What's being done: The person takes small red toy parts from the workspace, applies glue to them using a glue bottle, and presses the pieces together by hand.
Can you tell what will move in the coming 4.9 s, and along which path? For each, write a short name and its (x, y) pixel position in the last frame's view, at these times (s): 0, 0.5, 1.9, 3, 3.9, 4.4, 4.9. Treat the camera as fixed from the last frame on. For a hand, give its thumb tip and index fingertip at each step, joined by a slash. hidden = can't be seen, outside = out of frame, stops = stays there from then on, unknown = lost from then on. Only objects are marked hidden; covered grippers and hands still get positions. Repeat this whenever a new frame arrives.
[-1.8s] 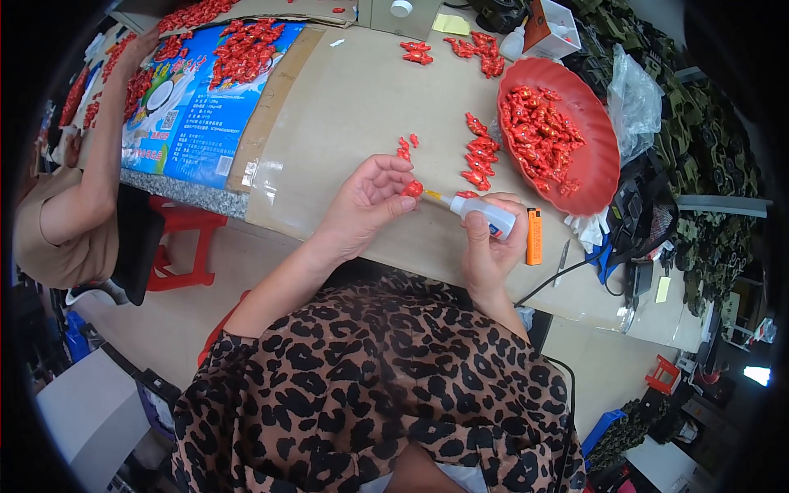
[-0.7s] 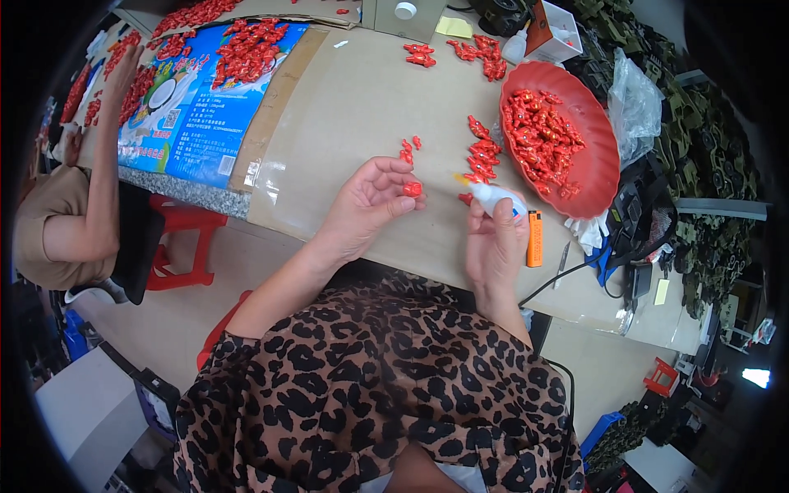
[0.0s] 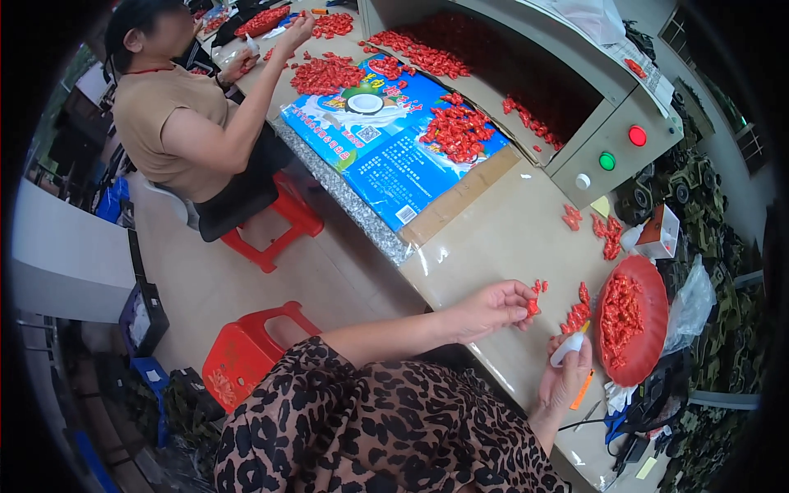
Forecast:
white glue bottle with yellow nozzle: (568, 348) (575, 322) (573, 313) (567, 333) (564, 335) (573, 329) (564, 326)
red plastic toy body: (533, 307) (526, 289) (532, 290) (527, 294) stops
left hand: (527, 313)/(536, 301) (517, 293)/(526, 285) (528, 297)/(538, 281) (524, 302)/(529, 287) stops
right hand: (577, 356)/(579, 328) (583, 320)/(580, 308) (585, 315)/(585, 300) (559, 333)/(573, 326) (555, 333)/(570, 329) (578, 330)/(579, 324) (572, 324)/(571, 320)

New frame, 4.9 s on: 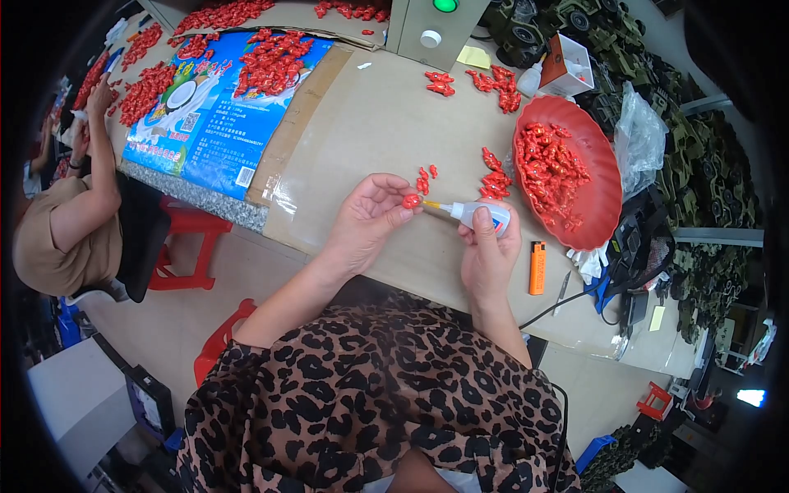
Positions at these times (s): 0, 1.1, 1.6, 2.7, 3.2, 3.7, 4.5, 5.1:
white glue bottle with yellow nozzle: (478, 216) (468, 173) (476, 172) (486, 240) (481, 239) (478, 240) stops
red plastic toy body: (411, 201) (411, 193) (415, 196) (428, 223) stops
small red plastic toy piece: (433, 171) hidden hidden (445, 227) (442, 227) (440, 228) stops
left hand: (412, 211)/(408, 186) (396, 199)/(402, 191) (407, 203)/(411, 193) (417, 216)/(435, 217) (419, 218)/(435, 219) unknown
right hand: (485, 212)/(485, 205) (446, 175)/(456, 167) (457, 170)/(460, 166) (457, 227)/(454, 229) (453, 227)/(449, 229) (450, 228)/(446, 229) (442, 227)/(441, 230) (442, 233)/(442, 229)

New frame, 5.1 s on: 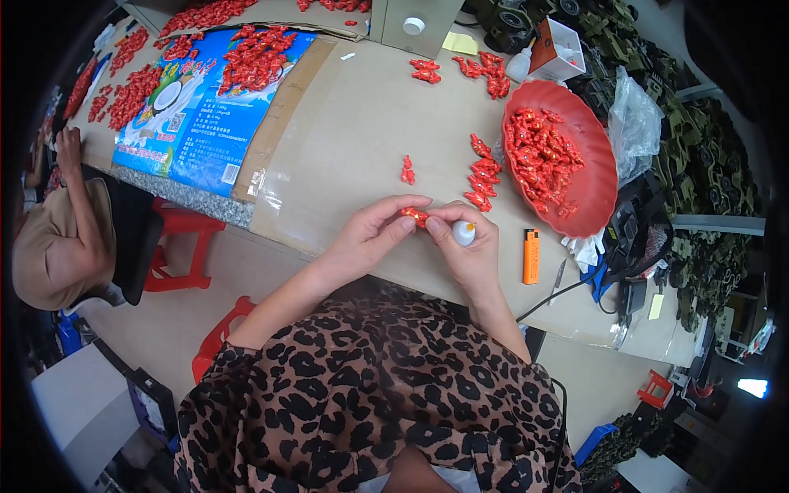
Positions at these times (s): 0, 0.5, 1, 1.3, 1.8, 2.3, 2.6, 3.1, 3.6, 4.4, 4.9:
white glue bottle with yellow nozzle: (464, 232) (474, 234) (475, 245) (457, 236) (457, 232) (457, 222) (456, 217) (457, 212) (456, 214) (455, 221) (452, 227)
red plastic toy body: (412, 214) (424, 220) (433, 229) (411, 222) (413, 217) (411, 209) (411, 207) (411, 203) (410, 203) (411, 208) (408, 210)
left hand: (414, 223)/(429, 203) (426, 233)/(438, 212) (428, 243)/(442, 219) (412, 235)/(426, 213) (416, 227)/(429, 211) (415, 219)/(430, 206) (414, 216)/(430, 204) (419, 216)/(432, 197) (414, 216)/(428, 200) (416, 215)/(430, 205) (415, 220)/(429, 209)
right hand: (430, 222)/(430, 218) (442, 231)/(445, 227) (441, 239)/(446, 234) (425, 232)/(429, 227) (426, 226)/(428, 226) (427, 216)/(427, 218) (426, 214)/(426, 214) (427, 209)/(428, 211) (426, 211)/(427, 212) (425, 217)/(427, 219) (423, 220)/(426, 221)

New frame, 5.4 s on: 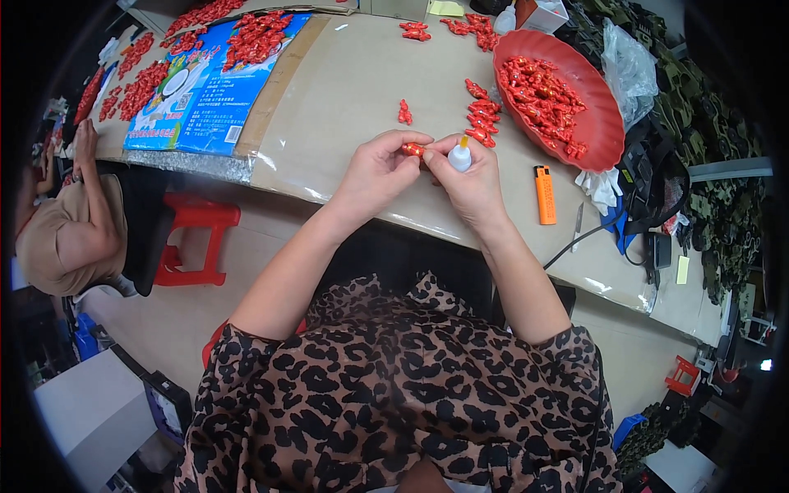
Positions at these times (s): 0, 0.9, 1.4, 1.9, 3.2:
left hand: (417, 159)/(433, 145) (418, 152)/(432, 133) (411, 137)/(423, 138) (416, 139)/(438, 134) (425, 162)/(439, 154)

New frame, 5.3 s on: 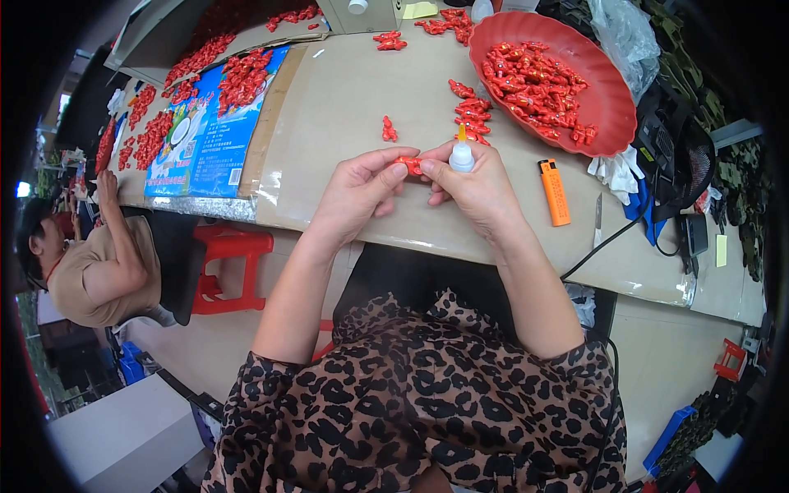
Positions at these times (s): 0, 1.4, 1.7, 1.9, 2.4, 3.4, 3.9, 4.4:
white glue bottle with yellow nozzle: (461, 157) (454, 171) (455, 170) (454, 172) (454, 177) (454, 178) (461, 162) (459, 164)

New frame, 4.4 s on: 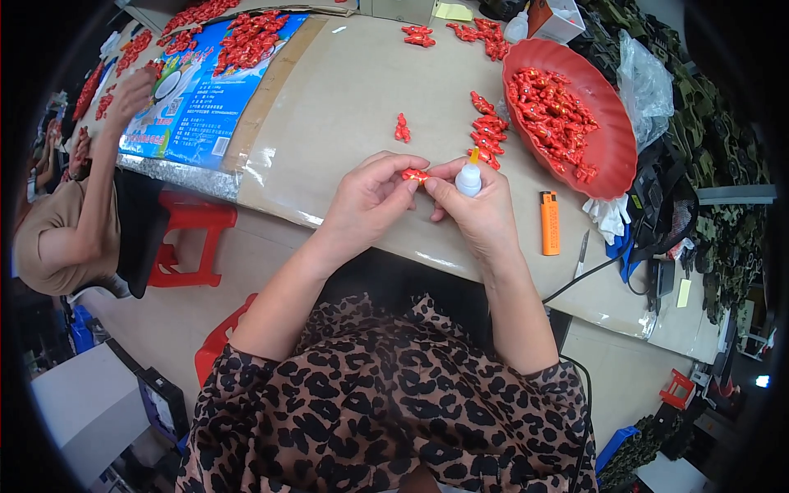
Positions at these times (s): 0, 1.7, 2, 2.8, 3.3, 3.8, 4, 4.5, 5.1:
white glue bottle with yellow nozzle: (469, 179) (471, 177) (476, 178) (469, 175) (463, 178) (464, 182) (533, 191) (537, 198) (516, 207)
red plastic toy body: (414, 175) (414, 170) (422, 169) (415, 171) (411, 173) (410, 172) (418, 178) (476, 179) (473, 184)
small red plastic toy piece: (424, 179) (426, 175) (428, 174) (424, 180) (420, 180) (420, 177) (437, 179) (488, 180) hidden
left hand: (415, 187)/(429, 169) (421, 182)/(432, 166) (412, 168)/(430, 163) (418, 178)/(432, 166) (419, 183)/(431, 173) (419, 186)/(426, 172) (430, 190)/(432, 175) (473, 192)/(481, 174) (322, 36)/(322, 36)
right hand: (430, 180)/(433, 178) (436, 179)/(435, 177) (438, 175)/(435, 174) (434, 178)/(436, 181) (428, 182)/(431, 183) (430, 179)/(430, 181) (509, 170)/(504, 168) (530, 167)/(526, 178) (498, 184)/(499, 192)

